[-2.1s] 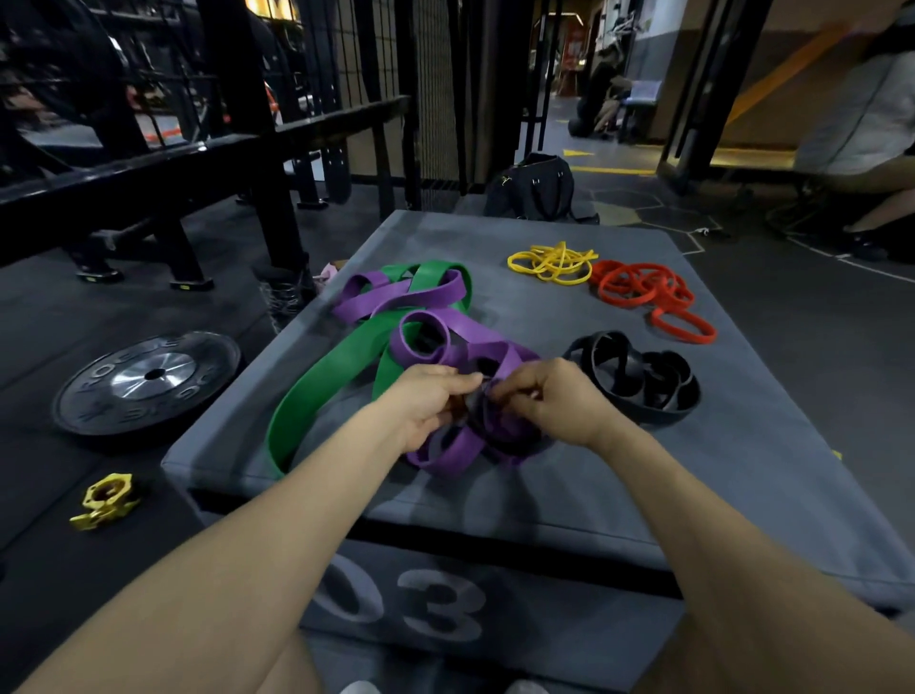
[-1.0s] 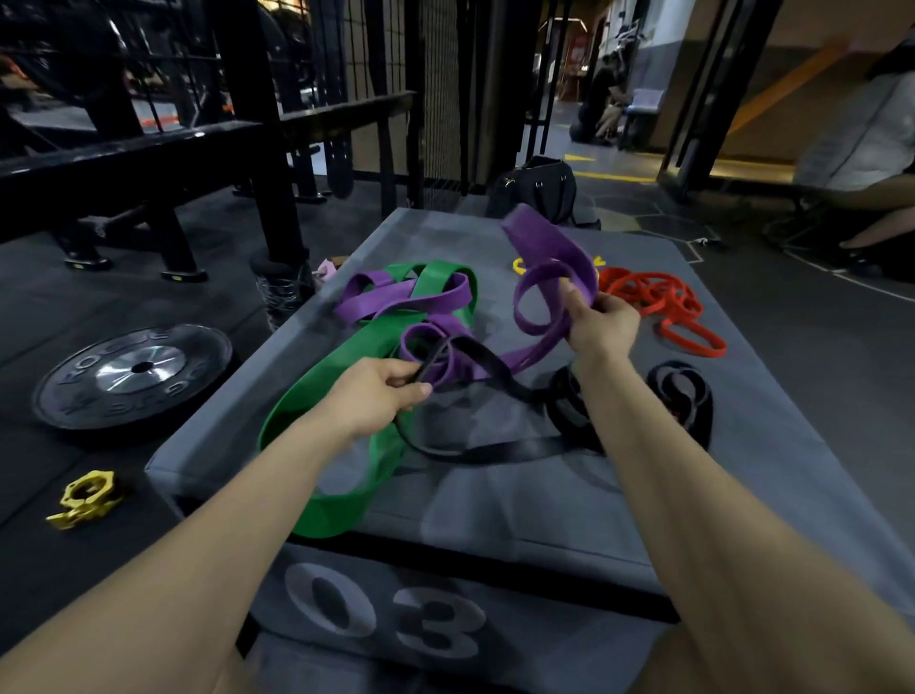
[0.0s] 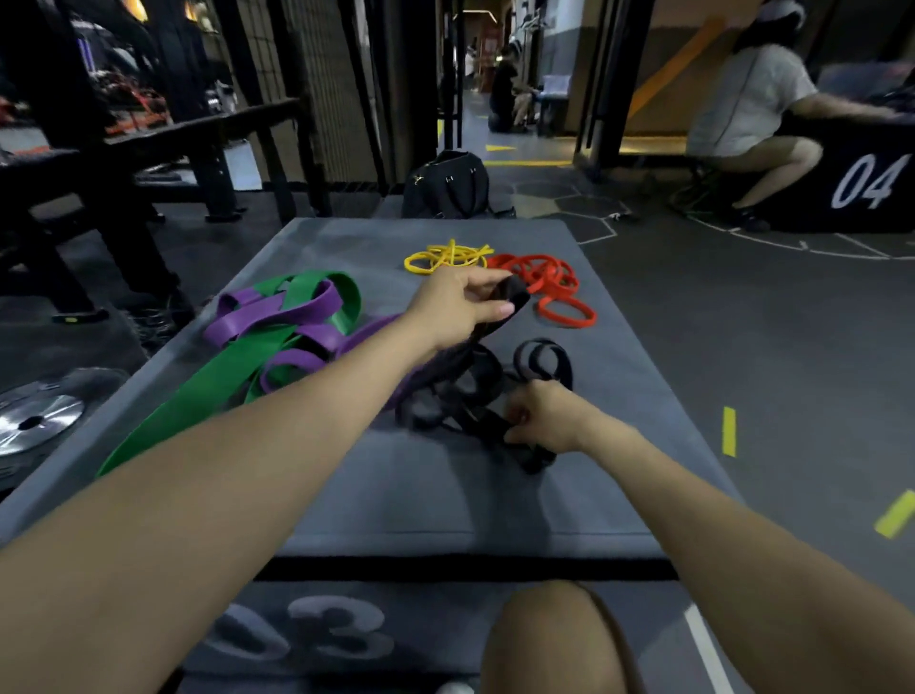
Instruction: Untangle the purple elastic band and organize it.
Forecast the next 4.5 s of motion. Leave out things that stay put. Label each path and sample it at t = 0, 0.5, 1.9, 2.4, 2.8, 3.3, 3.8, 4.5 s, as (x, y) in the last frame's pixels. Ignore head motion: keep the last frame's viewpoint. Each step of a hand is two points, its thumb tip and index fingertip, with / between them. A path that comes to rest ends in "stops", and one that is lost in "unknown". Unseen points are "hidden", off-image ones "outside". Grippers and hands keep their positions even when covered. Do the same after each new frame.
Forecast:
purple elastic band: (317, 338) (317, 338) (349, 348) (302, 359) (316, 371) (314, 374) (269, 370) (258, 386)
green elastic band: (222, 375) (222, 375) (222, 375) (258, 398) (272, 401) (259, 393) (257, 406) (261, 431)
black elastic band: (486, 379) (510, 367) (556, 381) (569, 349) stops
left hand: (506, 313)/(506, 278) (482, 371)/(452, 346) (467, 349)/(451, 338) (238, 390)/(212, 364) (240, 340)/(228, 325) (253, 369)/(239, 338) (223, 416)/(210, 376) (188, 414)/(215, 374)
right hand: (506, 436)/(517, 434) (530, 387)/(565, 362) (503, 352)/(513, 344) (293, 393)/(319, 347) (288, 330)/(311, 302) (301, 327)/(301, 323) (287, 352)/(284, 346) (269, 378)/(239, 351)

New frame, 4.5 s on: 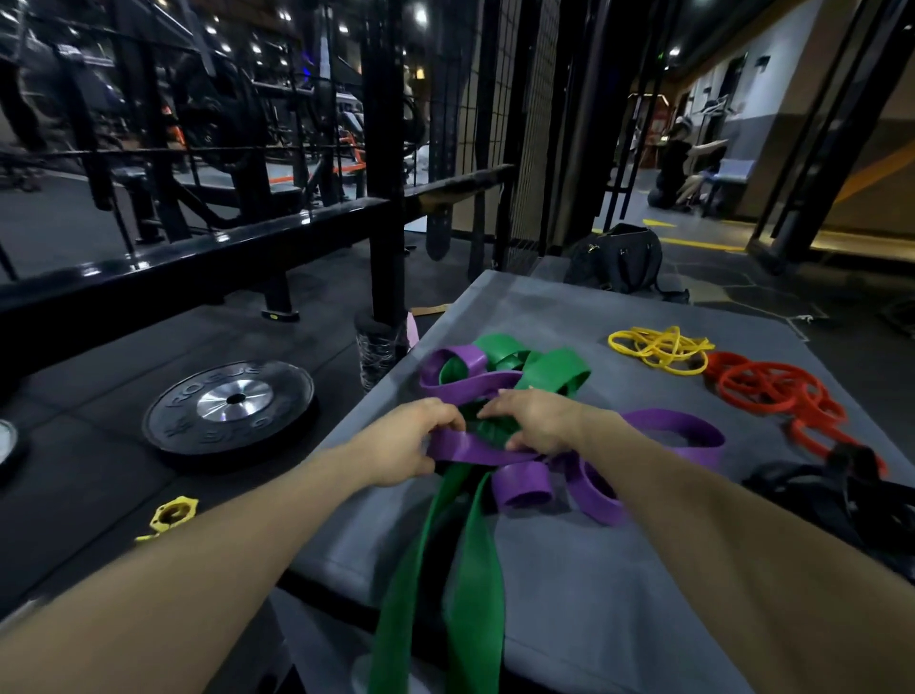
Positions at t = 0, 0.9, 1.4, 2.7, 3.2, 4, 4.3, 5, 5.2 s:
purple elastic band: (503, 455) (553, 411) (585, 458) (588, 444) (588, 444) (588, 444) (588, 444) (553, 423) (584, 377)
green elastic band: (472, 494) (499, 413) (541, 418) (570, 314) (548, 306) (555, 370) (535, 365) (497, 364) (483, 353)
left hand: (432, 464)/(461, 429) (448, 349)/(466, 307) (449, 434)/(449, 430) (583, 144)/(588, 148) (530, 342)/(512, 334) (531, 404)/(527, 374) (526, 411)/(510, 397) (454, 379)/(445, 368) (445, 385)/(432, 375)
right hand: (504, 445)/(475, 407) (544, 308)/(563, 322) (647, 362)/(643, 359) (574, 268)/(587, 260) (594, 179)/(617, 195) (597, 355)/(602, 355) (577, 416)/(583, 397) (579, 452)/(589, 445) (619, 322)/(642, 349)

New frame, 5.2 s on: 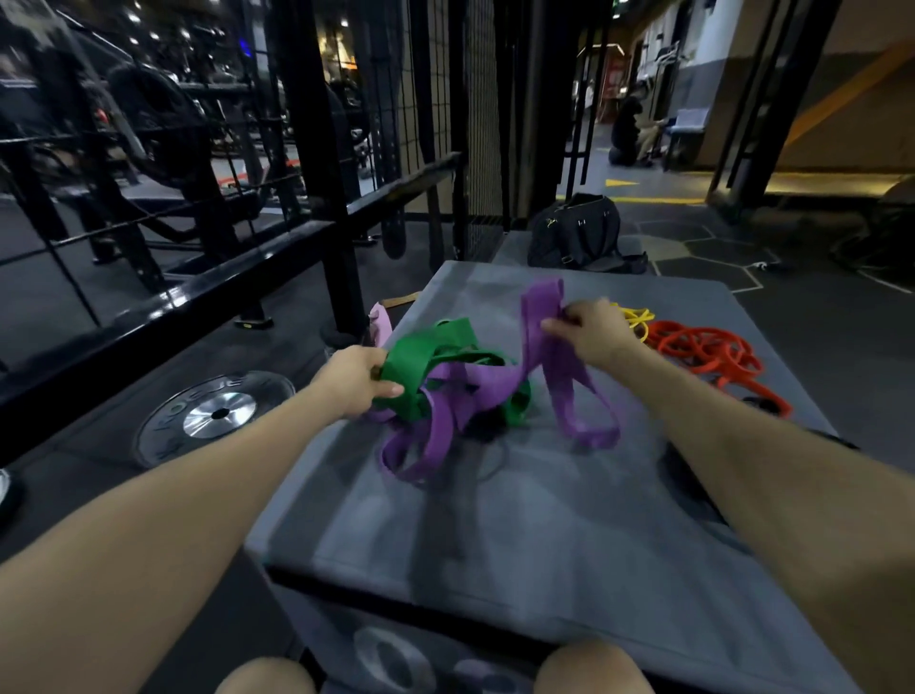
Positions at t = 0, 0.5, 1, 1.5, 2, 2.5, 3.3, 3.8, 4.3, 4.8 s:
purple elastic band: (503, 381) (519, 331) (579, 323) (568, 264) (543, 347) (524, 422) (442, 314) (431, 469) (434, 475) (411, 408)
green elastic band: (433, 358) (460, 374) (475, 369) (432, 333) (444, 356) (465, 380) (493, 313) (486, 411) (490, 412) (494, 422)
left hand: (399, 393)/(388, 384) (451, 389)/(435, 410) (480, 367)/(457, 349) (444, 246)/(423, 229) (418, 276)/(443, 245) (484, 283)/(491, 282) (390, 185)/(385, 180) (401, 362)/(407, 353) (467, 493)/(428, 434) (399, 389)/(392, 381)
right hand: (542, 321)/(562, 343) (537, 270)/(563, 298) (626, 251)/(619, 267) (654, 144)/(652, 166) (560, 256)/(580, 281) (515, 334)/(510, 339) (588, 222)/(594, 216) (533, 355)/(537, 337) (500, 442)/(511, 419) (512, 451)/(533, 436)

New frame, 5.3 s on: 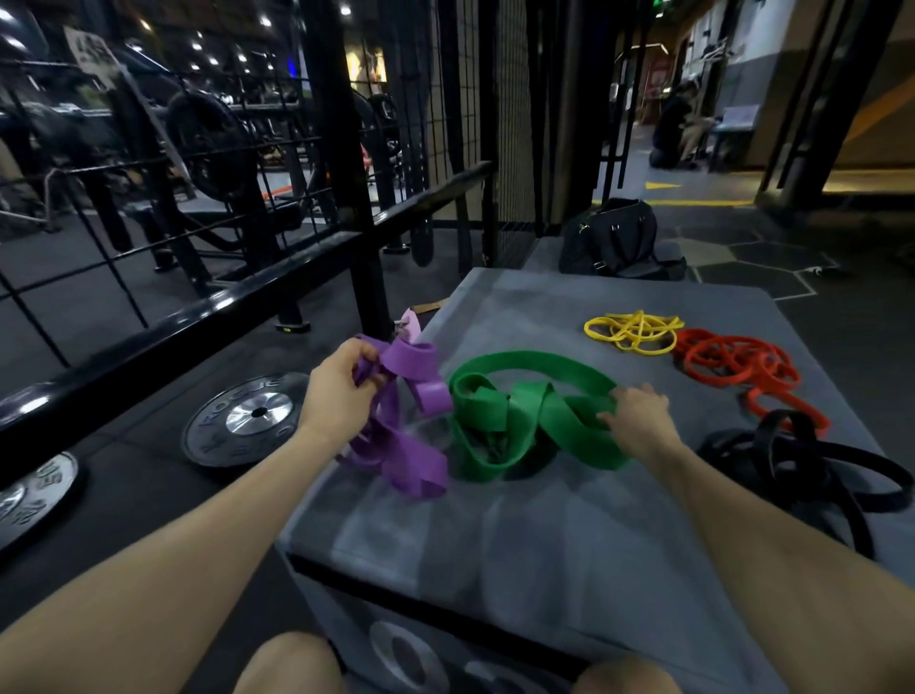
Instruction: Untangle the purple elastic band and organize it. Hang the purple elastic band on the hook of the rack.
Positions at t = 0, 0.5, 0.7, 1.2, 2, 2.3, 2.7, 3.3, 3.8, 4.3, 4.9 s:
purple elastic band: (397, 408) (411, 413) (412, 426) (400, 478) (389, 480) (390, 493) (394, 478) (394, 422) (332, 103) outside hidden
left hand: (382, 375)/(383, 367) (387, 376)/(397, 353) (383, 406)/(387, 392) (373, 479)/(381, 451) (367, 491)/(354, 441) (376, 468)/(360, 417) (385, 437)/(387, 402) (389, 352)/(381, 350) (301, 36)/(293, 49) outside unknown
right hand: (601, 412)/(616, 403) (525, 390)/(527, 366) (509, 411)/(512, 391) (452, 487)/(457, 450) (405, 421)/(404, 412) (399, 420)/(397, 406) (419, 406)/(403, 406) (409, 333)/(399, 342) outside/(320, 30) outside unknown

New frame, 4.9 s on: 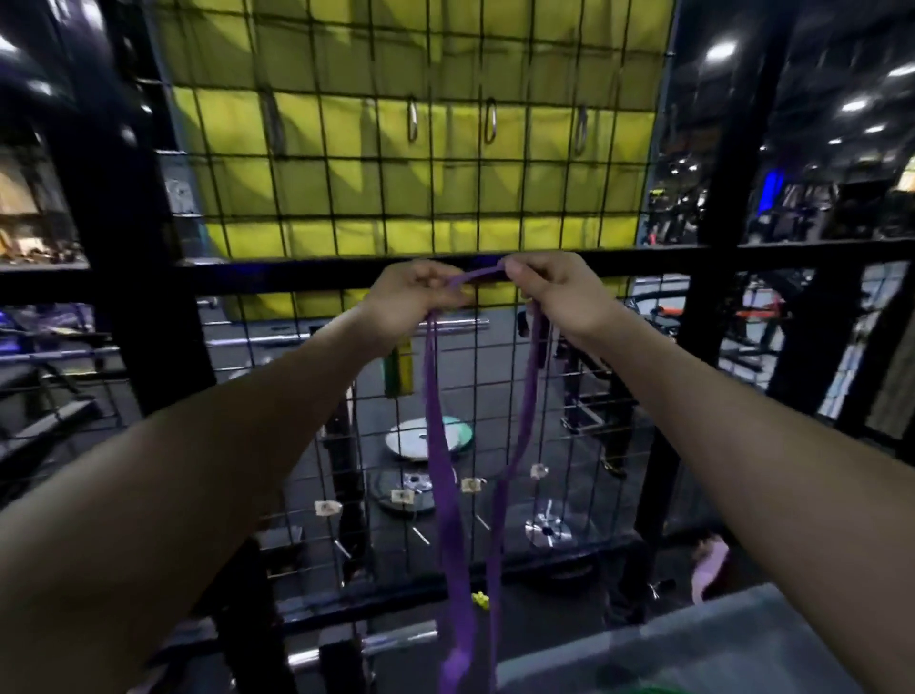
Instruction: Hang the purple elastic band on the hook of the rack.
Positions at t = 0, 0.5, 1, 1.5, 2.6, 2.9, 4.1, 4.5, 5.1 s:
purple elastic band: (446, 501) (430, 449) (445, 312) (411, 273) (401, 228) (396, 220) (392, 211) (389, 221) (413, 224)
left hand: (465, 301)/(466, 281) (430, 235)/(438, 230) (383, 153)/(381, 149) (402, 106)/(404, 111) (382, 104)/(381, 99) (380, 100)/(378, 93) (373, 74)/(372, 86) (374, 113)/(374, 123) (387, 120)/(382, 131)
right hand: (508, 260)/(493, 269) (450, 198)/(442, 195) (408, 156)/(404, 160) (429, 104)/(430, 123) (378, 113)/(392, 120) (373, 116)/(398, 113) (388, 108)/(395, 112) (382, 105)/(392, 113) (397, 105)/(394, 114)

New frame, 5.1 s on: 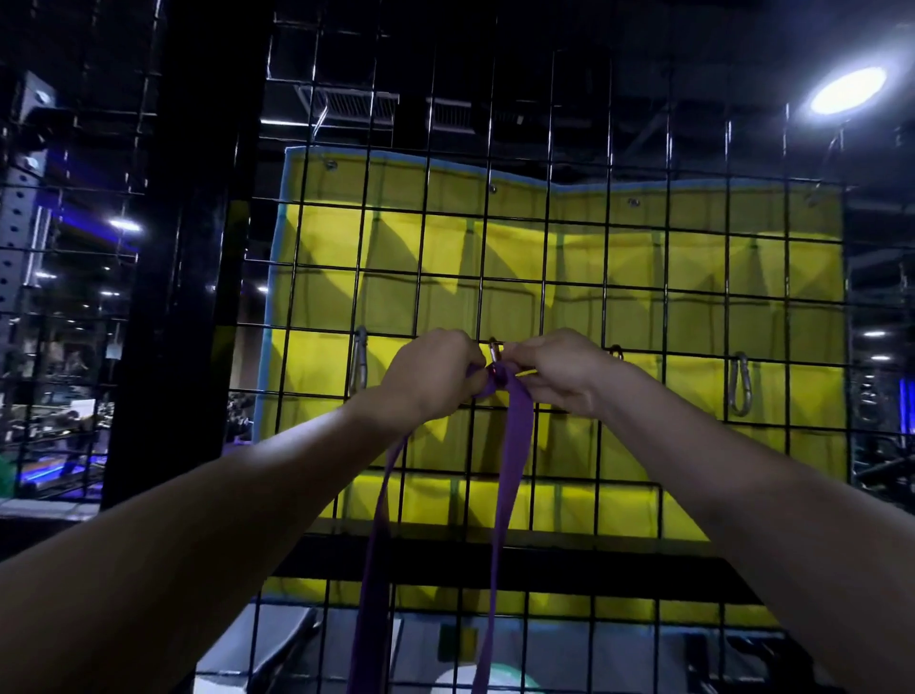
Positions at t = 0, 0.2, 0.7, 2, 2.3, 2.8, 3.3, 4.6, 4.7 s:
purple elastic band: (506, 494) (534, 517) (535, 513) (519, 532) (518, 528) (514, 518) (514, 520) (490, 681) outside
left hand: (486, 366)/(479, 376) (507, 367)/(508, 370) (501, 359)/(499, 371) (506, 354)/(470, 373) (496, 367)/(484, 378) (485, 364)/(496, 358) (474, 368)/(494, 361) (469, 572)/(454, 525) (471, 623)/(471, 598)
right hand: (500, 351)/(495, 359) (508, 357)/(511, 368) (490, 350)/(502, 361) (492, 347)/(499, 357) (495, 348)/(499, 354) (496, 364)/(487, 383) (497, 386)/(488, 383) (505, 610)/(515, 596) (503, 663)/(520, 666)

